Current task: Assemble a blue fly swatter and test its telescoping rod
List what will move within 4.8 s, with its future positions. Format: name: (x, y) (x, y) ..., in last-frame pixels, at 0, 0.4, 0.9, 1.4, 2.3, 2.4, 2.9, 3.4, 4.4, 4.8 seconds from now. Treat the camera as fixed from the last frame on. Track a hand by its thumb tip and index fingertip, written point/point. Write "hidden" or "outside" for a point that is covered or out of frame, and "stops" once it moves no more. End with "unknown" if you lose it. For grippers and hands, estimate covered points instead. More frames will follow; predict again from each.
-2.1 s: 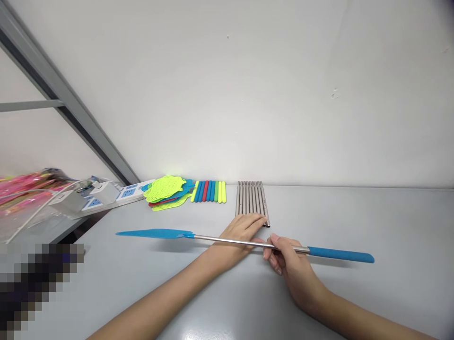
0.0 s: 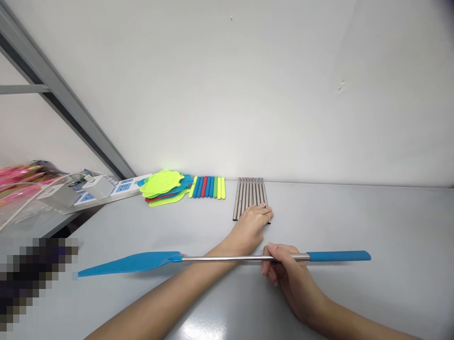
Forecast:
blue fly swatter with telescoping metal rod: (233, 258) (233, 259) (242, 223) (226, 269) (218, 278) (218, 279) (219, 273) (229, 248) (234, 238) (237, 238)
left hand: (255, 225)/(275, 216) (266, 213)/(275, 215) (280, 253)/(275, 243) (273, 248)/(274, 291) (278, 270)/(271, 304) (278, 273)/(268, 304) (270, 257)/(277, 297) (256, 241)/(237, 264) (244, 223)/(230, 253) (255, 253)/(256, 257)
right hand: (268, 243)/(266, 276) (272, 245)/(270, 277) (295, 217)/(292, 248) (275, 243)/(283, 286) (276, 263)/(283, 300) (276, 266)/(284, 298) (275, 252)/(286, 294) (269, 238)/(294, 259) (274, 232)/(296, 251) (275, 229)/(291, 254)

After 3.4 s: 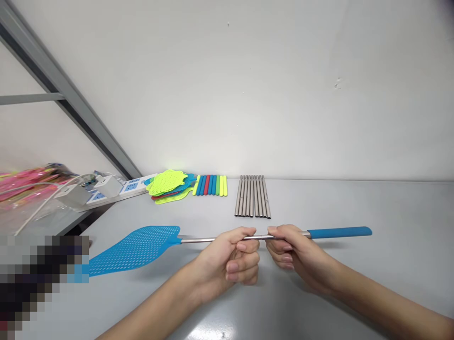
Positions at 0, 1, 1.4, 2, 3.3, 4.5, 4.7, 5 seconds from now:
blue fly swatter with telescoping metal rod: (231, 238) (235, 230) (238, 230) (237, 234) stops
left hand: (255, 232)/(237, 252) (244, 216)/(231, 242) (255, 243)/(256, 247) (262, 250)/(261, 248) (268, 251)/(269, 253) (277, 271)/(277, 253) (278, 276)/(278, 254) (278, 274)/(272, 259)
right hand: (267, 229)/(291, 247) (272, 223)/(293, 241) stops

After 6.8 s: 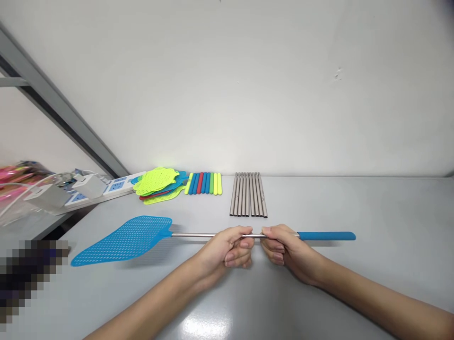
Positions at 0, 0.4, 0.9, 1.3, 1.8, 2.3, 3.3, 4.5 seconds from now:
blue fly swatter with telescoping metal rod: (220, 235) (225, 233) (234, 233) (238, 234) (238, 235) (237, 235) (236, 237) (234, 242)
left hand: (251, 229)/(242, 249) (248, 227)/(237, 244) (250, 226)/(240, 245) (250, 226)/(239, 246) (248, 230)/(249, 243) (248, 230)/(248, 234) (248, 228)/(251, 230) (258, 244)/(252, 248)
right hand: (263, 229)/(285, 249) (264, 228)/(285, 245) (266, 226)/(285, 246) (264, 226)/(283, 250) (260, 228)/(278, 254) (259, 228)/(276, 256) (260, 227)/(274, 255) (263, 234)/(279, 259)

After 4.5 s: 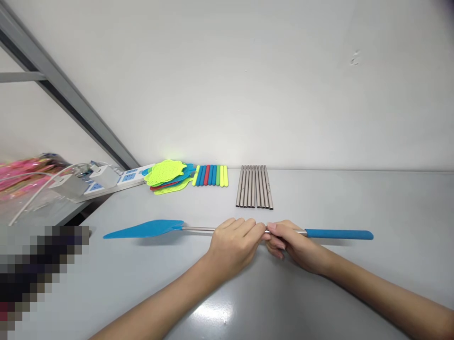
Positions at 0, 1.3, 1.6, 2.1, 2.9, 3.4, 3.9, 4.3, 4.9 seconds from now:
blue fly swatter with telescoping metal rod: (240, 230) (243, 226) (244, 225) (244, 223) (238, 223) (247, 224) (255, 225) stops
left hand: (263, 232)/(258, 237) (254, 229)/(246, 235) (253, 228)/(244, 235) (251, 226)/(243, 234) (251, 227)/(243, 230) (254, 229)/(246, 234) (256, 230)/(248, 236) stops
right hand: (268, 223)/(284, 247) (269, 224)/(290, 242) (270, 223)/(290, 241) (270, 223)/(290, 240) (271, 220)/(289, 239) (270, 221)/(288, 242) (271, 221)/(288, 243) (266, 220)/(282, 244) (266, 220)/(284, 243)

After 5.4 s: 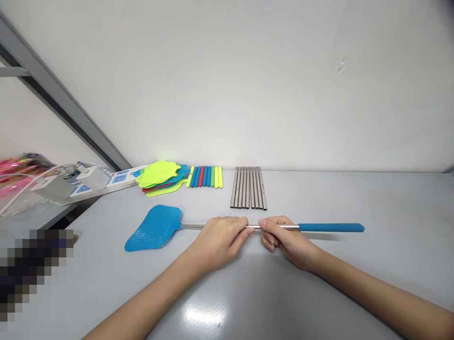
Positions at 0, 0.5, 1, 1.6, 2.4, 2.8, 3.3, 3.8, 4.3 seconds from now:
left hand: (251, 231)/(242, 240) (251, 231)/(241, 240) (251, 230)/(240, 240) (251, 229)/(238, 236) (247, 228)/(232, 229) (243, 225)/(228, 227) (239, 222)/(223, 227) (237, 221)/(221, 227) (246, 226)/(234, 227)
right hand: (259, 221)/(276, 243) (259, 221)/(275, 244) (259, 222)/(276, 245) (259, 220)/(280, 239) (265, 222)/(283, 241) (266, 221)/(284, 239) (268, 221)/(287, 238) (268, 221)/(288, 238) (271, 217)/(289, 236)

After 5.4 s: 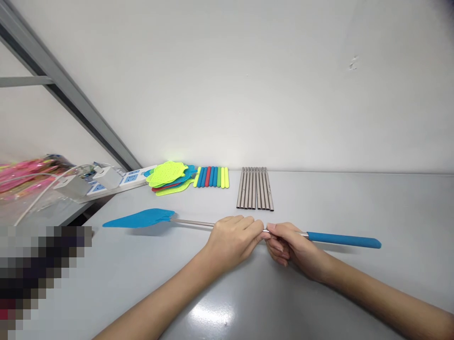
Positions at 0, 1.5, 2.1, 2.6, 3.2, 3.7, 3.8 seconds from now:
blue fly swatter with telescoping metal rod: (242, 229) (252, 228) (252, 227) (253, 227) (243, 223) (252, 220) (251, 220)
left hand: (266, 233)/(253, 238) (256, 230)/(242, 236) unknown
right hand: (268, 224)/(285, 251) (270, 227)/(292, 247) (273, 226)/(295, 246) (272, 226)/(294, 246) (273, 223)/(290, 245) (280, 215)/(288, 242) (288, 209)/(290, 241)

